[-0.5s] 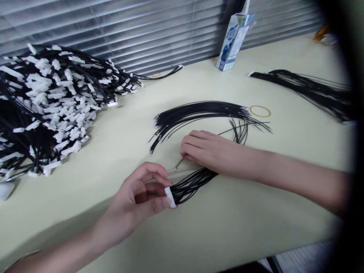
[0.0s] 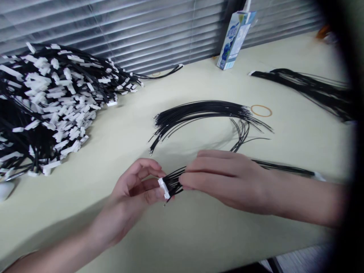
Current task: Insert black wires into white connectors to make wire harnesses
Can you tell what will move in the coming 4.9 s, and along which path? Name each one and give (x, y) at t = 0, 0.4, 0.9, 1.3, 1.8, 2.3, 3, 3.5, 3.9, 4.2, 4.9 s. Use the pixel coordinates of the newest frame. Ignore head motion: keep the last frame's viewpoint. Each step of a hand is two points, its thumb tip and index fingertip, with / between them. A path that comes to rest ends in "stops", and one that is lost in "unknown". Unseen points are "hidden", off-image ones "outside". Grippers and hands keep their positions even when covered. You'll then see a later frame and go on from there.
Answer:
white connector with black wires: (173, 184) (173, 183) (173, 184) (173, 185) (173, 185) (174, 186) (180, 185) (181, 184) (180, 183) (174, 185) (175, 184)
single black wire: hidden hidden hidden hidden hidden hidden hidden (212, 126) (212, 128) (214, 159) (214, 160)
right hand: (196, 179)/(185, 184) (191, 179)/(186, 181) (190, 184)/(187, 183) (197, 185)/(187, 186) (201, 187)/(189, 184) (193, 190)/(187, 187) (190, 146)/(175, 134) (190, 144)/(190, 146) (195, 140)/(193, 142) (192, 177)/(187, 177) (189, 180)/(188, 183)

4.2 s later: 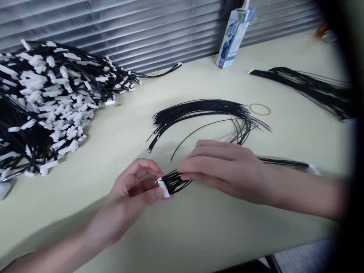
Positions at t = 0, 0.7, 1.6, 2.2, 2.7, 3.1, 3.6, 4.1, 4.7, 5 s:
white connector with black wires: (172, 184) (173, 183) (173, 183) (173, 183) (173, 183) (174, 189) (174, 191) (179, 189) (178, 183) (172, 180)
single black wire: (212, 157) (212, 159) (211, 159) (212, 159) (211, 161) (213, 165) (212, 166) hidden hidden hidden
single black wire: (207, 124) (207, 124) (207, 124) (207, 124) (207, 124) (207, 124) (207, 124) (207, 126) (211, 138) (208, 157)
left hand: (164, 188)/(159, 172) (163, 187)/(160, 173) (164, 189)/(160, 175) (163, 188)/(160, 175) (162, 188)/(160, 175) (165, 193)/(162, 182) (165, 195)/(165, 183) (165, 193)/(163, 181) (165, 188)/(163, 176) (161, 184)/(159, 173)
right hand: (190, 176)/(185, 176) (187, 178)/(186, 181) (186, 176)/(187, 183) (186, 176)/(187, 180) (189, 179)/(185, 180) (188, 187)/(184, 187) (187, 187)/(182, 188) (185, 151)/(180, 149) (190, 145)/(188, 148) (186, 174)/(183, 175)

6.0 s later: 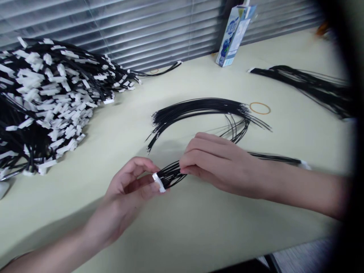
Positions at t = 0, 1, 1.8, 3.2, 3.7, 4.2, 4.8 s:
white connector with black wires: (169, 177) (169, 177) (170, 187) (170, 189) stops
single black wire: (210, 152) (210, 154) (206, 158) (207, 159) (207, 159) (207, 159) hidden
left hand: (158, 183)/(155, 171) (157, 184)/(155, 172) (162, 190)/(159, 176) (163, 192)/(157, 177) (162, 193)/(158, 178) (163, 193)/(159, 176) (164, 194)/(162, 178)
right hand: (186, 166)/(185, 169) (188, 167)/(187, 170) (183, 181)/(179, 180) (181, 187)/(179, 185) (187, 183)/(183, 185) (186, 184)/(178, 184) (179, 182)/(177, 183)

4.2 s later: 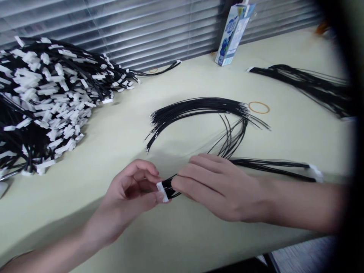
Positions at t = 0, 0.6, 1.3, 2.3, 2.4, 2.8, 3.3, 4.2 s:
white connector with black wires: (168, 189) (170, 190) (177, 184) (176, 184) (177, 184) (172, 184) (169, 182) (168, 182)
pair of black wires: hidden hidden (197, 124) (212, 129) (214, 129) (210, 155) (208, 161) (213, 164)
left hand: (161, 193)/(157, 176) (162, 194)/(160, 178) (164, 191)/(161, 178) (164, 189)/(160, 179) (164, 190)/(160, 178) (161, 188)/(159, 174) (158, 186)/(156, 172) (158, 185)/(155, 172)
right hand: (184, 184)/(176, 184) (177, 182)/(175, 184) (182, 141)/(178, 136) (191, 147)/(185, 150) (192, 147)/(185, 150) (187, 167)/(181, 171) (184, 177)/(180, 183) (187, 185)/(184, 184)

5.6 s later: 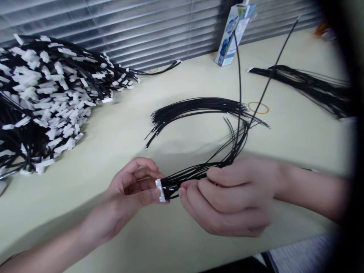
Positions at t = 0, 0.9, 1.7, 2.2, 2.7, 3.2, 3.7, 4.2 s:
white connector with black wires: (170, 187) (170, 197) (170, 196) stops
pair of black wires: (230, 163) (218, 164) (216, 159) (209, 160) (212, 163) (213, 162) (212, 162) (208, 163)
left hand: (159, 190)/(157, 170) (162, 202)/(162, 173) (162, 202)/(160, 174) (161, 200)/(160, 173) stops
right hand: (193, 196)/(184, 199) (190, 201)/(183, 201) (189, 204)/(184, 201) (191, 198)/(185, 195) (190, 206)/(180, 197) (191, 203)/(180, 196) (188, 200)/(179, 194) (185, 203)/(178, 195)

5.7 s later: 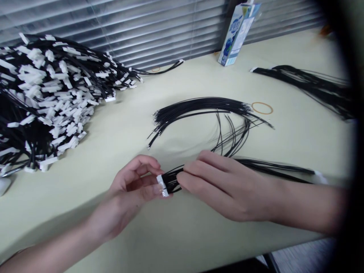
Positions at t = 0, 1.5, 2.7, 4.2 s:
left hand: (160, 186)/(159, 170) (160, 186)/(157, 172) (166, 191)/(164, 177) (166, 191)/(163, 176)
right hand: (190, 184)/(183, 182) (193, 186)/(181, 181) (190, 188)/(182, 186) (184, 176)/(181, 179)

